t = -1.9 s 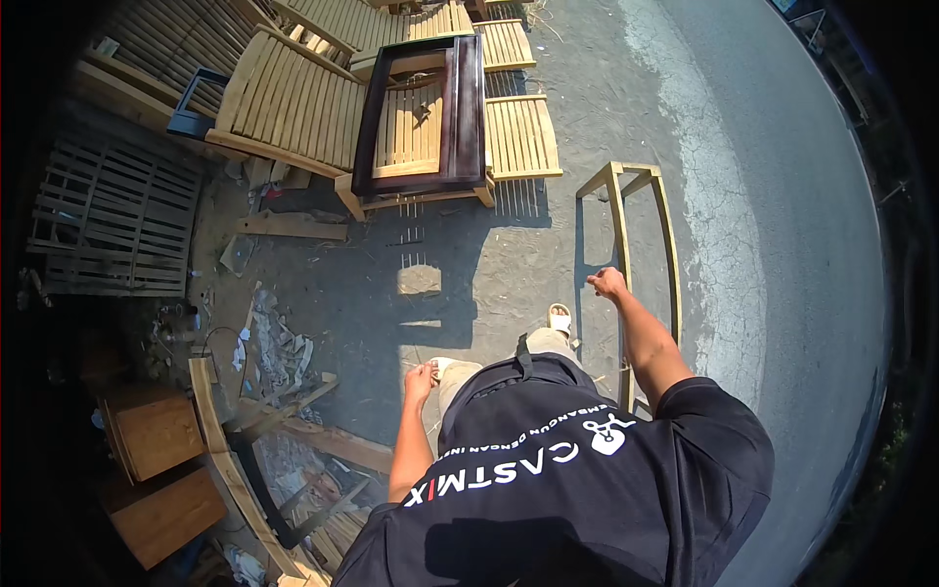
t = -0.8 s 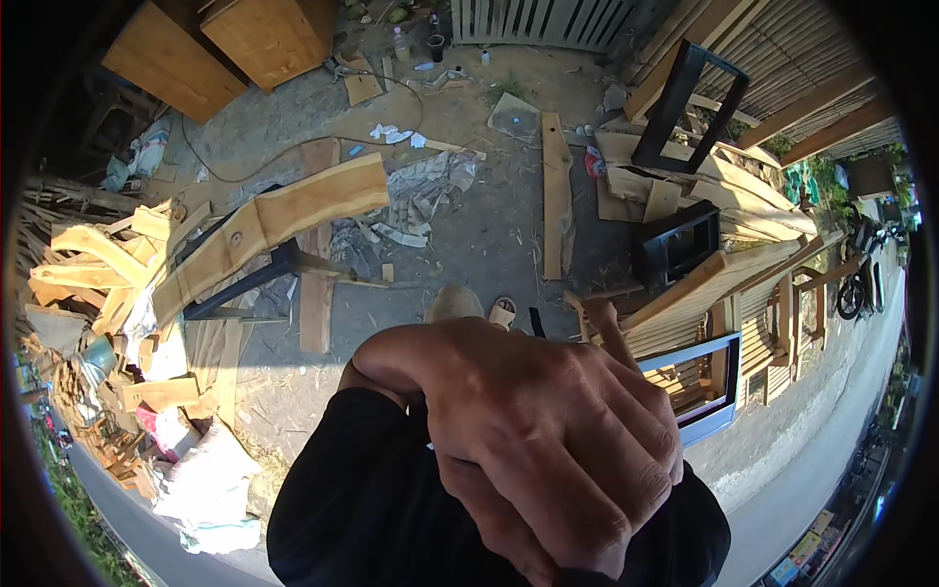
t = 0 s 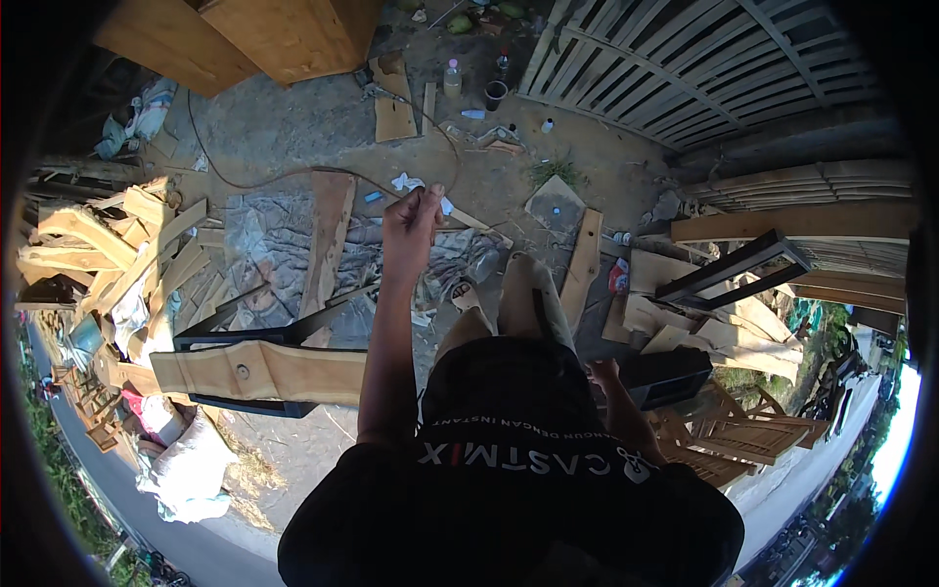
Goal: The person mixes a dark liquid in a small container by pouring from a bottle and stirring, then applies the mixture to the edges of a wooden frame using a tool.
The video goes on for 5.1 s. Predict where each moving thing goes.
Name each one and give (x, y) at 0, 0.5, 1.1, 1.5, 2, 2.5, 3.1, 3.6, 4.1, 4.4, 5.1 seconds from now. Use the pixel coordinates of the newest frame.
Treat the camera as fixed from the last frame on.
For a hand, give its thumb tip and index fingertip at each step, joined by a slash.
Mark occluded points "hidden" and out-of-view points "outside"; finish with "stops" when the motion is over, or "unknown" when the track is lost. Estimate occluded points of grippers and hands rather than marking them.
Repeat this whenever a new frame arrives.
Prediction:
plastic bottle of dark liquid: (500, 70) (500, 70) (516, 65) (505, 54) (524, 72) (532, 110) (530, 105) (529, 104) (530, 105) (531, 105) (532, 112)
red bottle cap: (503, 60) (503, 60) (517, 53) (506, 66) (492, 84) (478, 102) (479, 118) (477, 116) (476, 115) (476, 115) (474, 100)
left hand: (433, 191)/(440, 214) (435, 111)/(437, 111) (516, 53)/(517, 45) (520, 32)/(524, 24) (521, 46)/(522, 42) (481, 101)/(481, 95) (479, 119)/(480, 113) (478, 117)/(478, 111) (477, 117)/(478, 111) (477, 117)/(478, 110) (475, 104)/(477, 98)
right hand: (584, 358)/(585, 366) (531, 127)/(543, 116) (503, 69)/(517, 53) (507, 45)/(528, 30) (517, 70)/(540, 50) (530, 120)/(539, 97) (532, 113)/(533, 90) (532, 112)/(531, 89) (532, 113)/(530, 89) (533, 113)/(531, 90) (520, 110)/(535, 89)

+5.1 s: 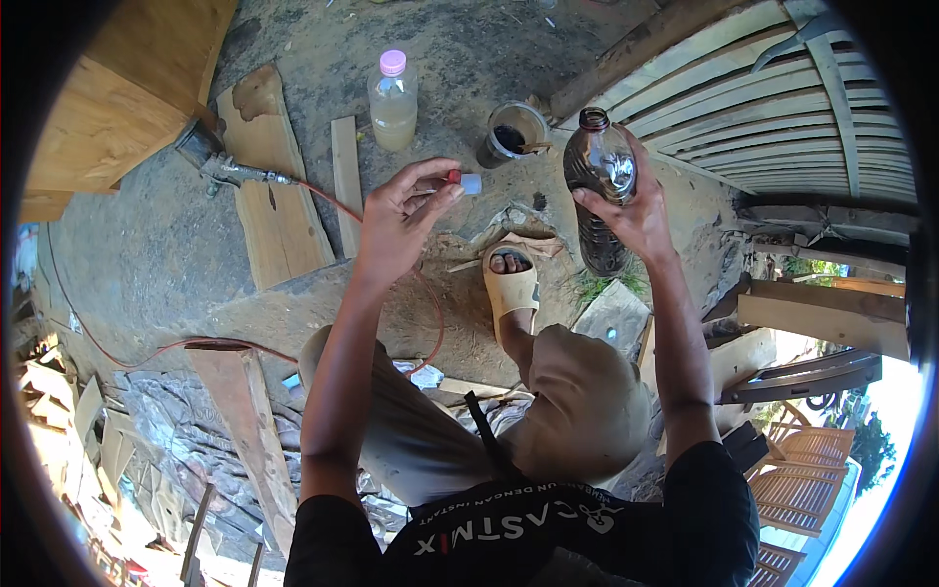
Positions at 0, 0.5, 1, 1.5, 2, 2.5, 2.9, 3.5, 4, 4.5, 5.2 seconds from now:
plastic bottle of dark liquid: (600, 188) (587, 127) (526, 3) (503, 51) stops
red bottle cap: (453, 176) (489, 88) (515, 34) outside stops
wooden stirring stick: (534, 147) (534, 147) (534, 147) (534, 147) (534, 147) (531, 128) (527, 135) (520, 123) (523, 137) (528, 130) (533, 127)
left hand: (459, 192)/(458, 167) outside unknown
right hand: (580, 193)/(616, 129) (544, 137)/(597, 25) outside (495, 43)/(534, 15) (525, 61)/(555, 37) (544, 122)/(544, 122) (537, 122)/(539, 122) (538, 119)/(537, 115) (538, 126)/(540, 121) (541, 119)/(542, 114) (602, 177)/(598, 164)

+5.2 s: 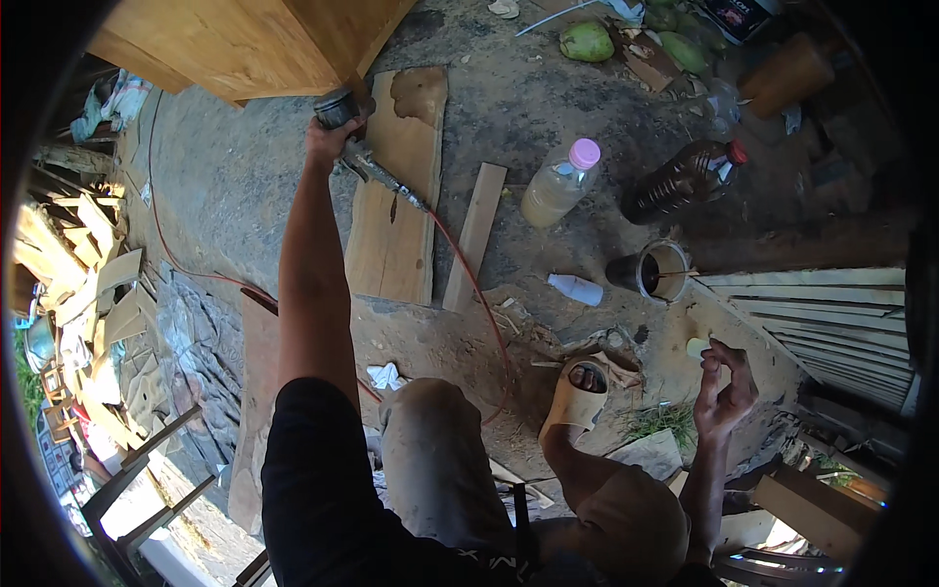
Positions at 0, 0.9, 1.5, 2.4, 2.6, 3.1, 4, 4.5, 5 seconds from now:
clear plastic mixing cup: (651, 271) (651, 271) (651, 271) (651, 271) (654, 272) (658, 270) (664, 340) (668, 295) (671, 267)
wooden stirring stick: (675, 273) (675, 273) (675, 273) (675, 273) (675, 272) (679, 263) (659, 315) (674, 270) (680, 249)
spray gun with black cup and hose: (345, 125) (450, 332) (459, 352) (435, 341) (459, 331) (491, 327) (519, 324) (468, 295) (358, 227)
round black spray gun lid: (335, 103) (442, 330) (481, 234) (400, 250) stops
left hand: (361, 120)/(331, 118) (479, 355)/(435, 275) (475, 385)/(434, 301) (467, 374)/(439, 318) (490, 367)/(469, 308) (507, 362)/(485, 289) (524, 360)/(501, 280) (494, 331)/(465, 264) (392, 248)/(370, 211)
right hand: (713, 355)/(716, 341) (438, 351)/(450, 266) (476, 232)/(484, 209) (602, 311)/(637, 301) (622, 275)/(679, 262) (629, 266)/(673, 246) (623, 337)/(691, 285) (643, 286)/(691, 253) (653, 258)/(691, 244)

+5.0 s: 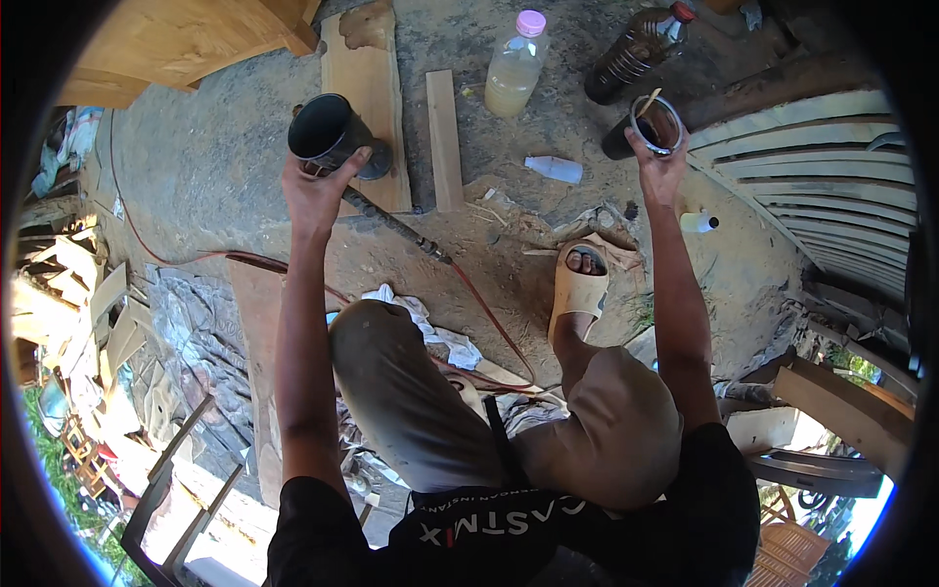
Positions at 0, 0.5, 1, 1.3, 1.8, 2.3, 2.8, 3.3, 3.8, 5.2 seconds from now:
plastic bottle of dark liquid: (635, 54) (635, 54) (635, 54) (635, 54) (635, 54) (632, 52) (641, 31) (598, 77) (464, 164) (478, 184)
red bottle cap: (682, 12) (682, 12) (682, 12) (682, 12) (682, 12) (677, 12) outside outside (394, 144) hidden
wooden stirring stick: (648, 103) (659, 119) stops
spray gun with black cup and hose: (329, 142) (303, 173) (322, 152) (336, 134) (332, 136) (330, 136) (325, 132) (269, 162) (269, 162) (328, 208)
round black spray gun lid: (376, 158) (376, 158) (373, 160) (373, 138) stops
left hand: (365, 153)/(338, 127) (336, 175)/(311, 159) (350, 159)/(331, 141) (362, 146)/(336, 121) (358, 149)/(340, 126) (355, 149)/(333, 123) (342, 141)/(304, 112) (466, 95)/outside (416, 150)/(407, 112) (390, 211)/(346, 162)
right hand: (628, 130)/(664, 114) (625, 152)/(662, 146) (382, 183)/(383, 139) (368, 158)/(374, 116) (518, 147)/(531, 130) (636, 35)/(691, 53) (645, 10)/(696, 22) (586, 88)/outside (450, 194)/(454, 114) (510, 211)/(454, 118)

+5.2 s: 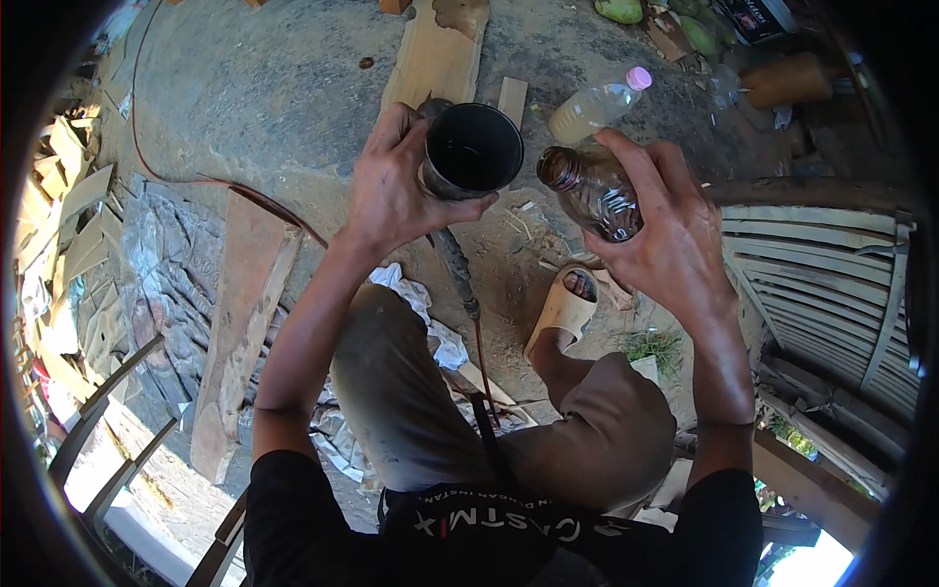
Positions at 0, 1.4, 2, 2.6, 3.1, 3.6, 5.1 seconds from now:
plastic bottle of dark liquid: (599, 195) (665, 201) (664, 202) (603, 204) (614, 202) (606, 199) (548, 181)
spray gun with black cup and hose: (469, 158) (522, 209) (523, 208) (475, 158) (411, 93) (405, 102) (461, 75)
left hand: (473, 189)/(452, 125) (514, 250)/(489, 165) (511, 249)/(491, 162) (485, 196)/(458, 127) (427, 114)/(407, 79) (420, 126)/(400, 89) (553, 103)/(575, 104)
right hand: (601, 226)/(603, 136) (662, 239)/(623, 153) (661, 239)/(620, 154) (583, 225)/(614, 137) (602, 205)/(646, 153) (594, 202)/(639, 150) (539, 200)/(577, 138)

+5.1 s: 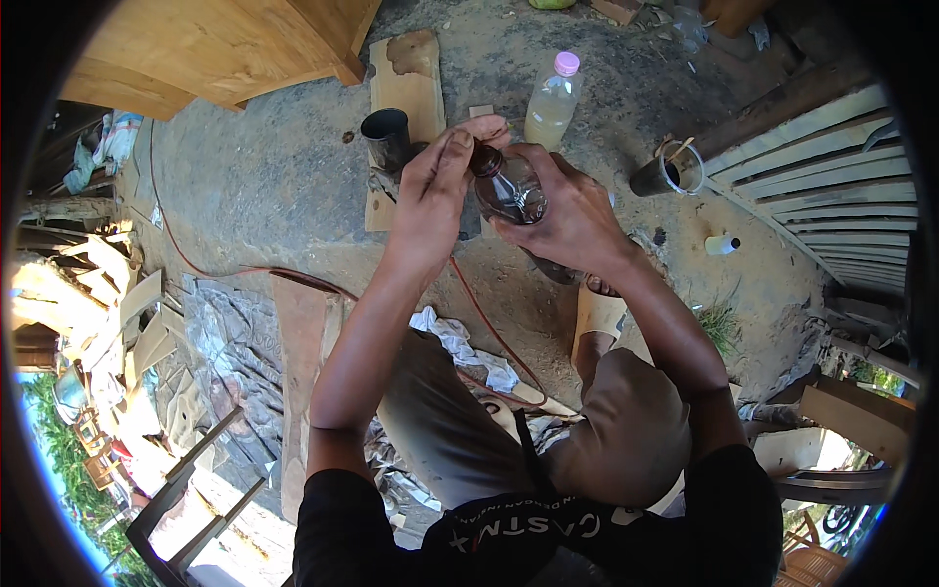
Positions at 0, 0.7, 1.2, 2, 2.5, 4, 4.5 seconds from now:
plastic bottle of dark liquid: (516, 200) (557, 203) (602, 176) (717, 65) (626, 78) (638, 80) (638, 80)
red bottle cap: hidden (541, 154) (596, 107) hidden hidden (669, 32) (669, 32)
wooden stirring stick: (679, 150) (679, 150) (679, 150) (679, 150) (679, 150) (780, 193) (574, 227)
spray gun with black cup and hose: (386, 147) (386, 147) (386, 147) (386, 147) (386, 147) (467, 168) (532, 234)
left hand: (465, 137)/(495, 125) (546, 173)/(564, 138) (608, 125)/(623, 90) (345, 36)/outside (377, 173)/(342, 145) (493, 202)/(454, 146) (548, 258)/(511, 191)
right hand: (504, 222)/(521, 151) (537, 229)/(553, 146) (576, 199)/(605, 112) (770, 10)/outside (623, 49)/(648, 42) (853, 255)/(857, 244) (625, 218)/(616, 206)

